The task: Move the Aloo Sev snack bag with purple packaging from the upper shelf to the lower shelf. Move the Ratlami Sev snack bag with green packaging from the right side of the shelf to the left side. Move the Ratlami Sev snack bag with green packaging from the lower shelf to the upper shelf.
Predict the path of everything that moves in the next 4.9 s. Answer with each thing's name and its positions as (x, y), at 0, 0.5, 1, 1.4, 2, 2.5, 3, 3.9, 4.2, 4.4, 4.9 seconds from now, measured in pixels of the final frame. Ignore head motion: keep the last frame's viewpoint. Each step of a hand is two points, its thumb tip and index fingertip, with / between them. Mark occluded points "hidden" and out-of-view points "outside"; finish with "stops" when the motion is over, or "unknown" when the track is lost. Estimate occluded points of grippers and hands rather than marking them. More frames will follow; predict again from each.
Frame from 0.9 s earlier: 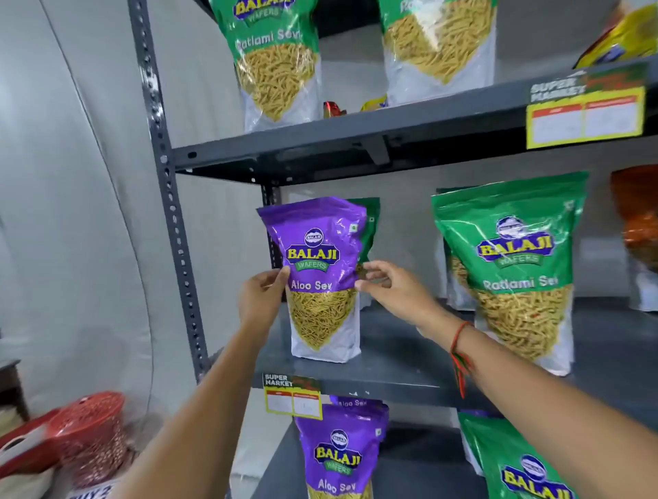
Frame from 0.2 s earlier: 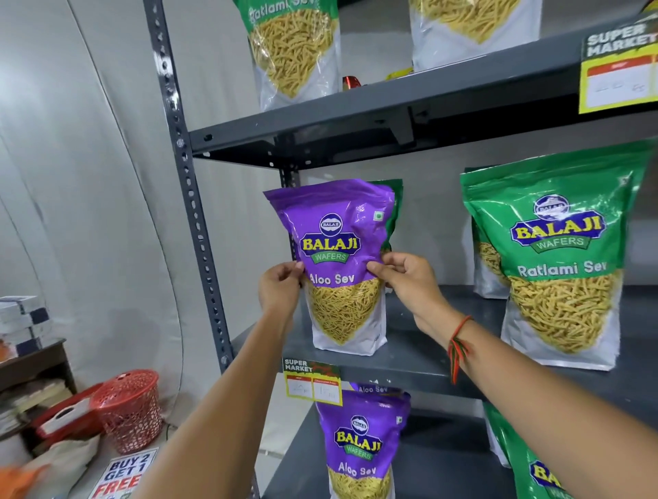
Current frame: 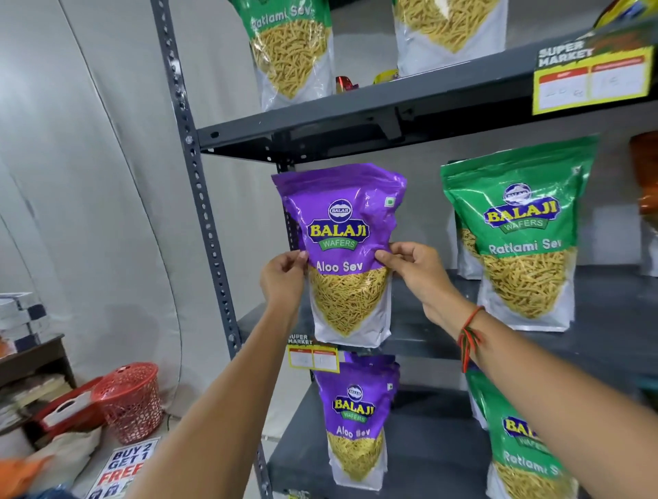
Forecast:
purple Balaji Aloo Sev bag: (343, 256) (415, 388) (428, 448) (422, 446) stops
green Balaji Ratlami Sev bag: (526, 447) (526, 447) (526, 447) (526, 447) (526, 447) (525, 443) (578, 483) (390, 246) (367, 249) stops
left hand: (301, 253)/(306, 257) (360, 377)/(364, 379) (386, 435)/(385, 433) (386, 438)/(386, 438) (503, 476)/(494, 465) (493, 436)/(497, 445) (532, 474)/(535, 481) (346, 244)/(349, 250) (331, 247)/(336, 252) (334, 248)/(336, 251) (374, 316)/(343, 288)
right hand: (376, 254)/(376, 258) (464, 391)/(471, 394) (459, 442)/(459, 443) (452, 444)/(450, 440) (568, 496)/(554, 489) (573, 461)/(572, 459) outside (443, 248)/(439, 250) (410, 250)/(408, 251) (410, 251)/(406, 253) (388, 315)/(396, 284)

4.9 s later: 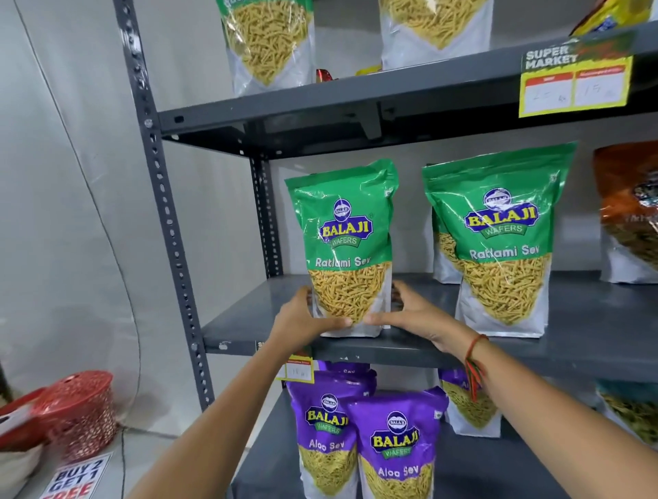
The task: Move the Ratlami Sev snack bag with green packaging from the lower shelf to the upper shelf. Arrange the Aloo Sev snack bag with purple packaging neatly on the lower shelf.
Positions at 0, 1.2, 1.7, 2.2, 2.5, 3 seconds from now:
purple Balaji Aloo Sev bag: (396, 456) (396, 456) (396, 456) (391, 454) (428, 453) (499, 460)
green Balaji Ratlami Sev bag: (347, 251) (311, 251) stops
left hand: (353, 323)/(320, 293) (323, 322)/(298, 303) outside/(368, 475) outside outside outside
right hand: (367, 322)/(375, 289) (369, 314)/(384, 288) (448, 496)/(449, 476) outside/(421, 475) outside/(456, 473) outside/(526, 483)

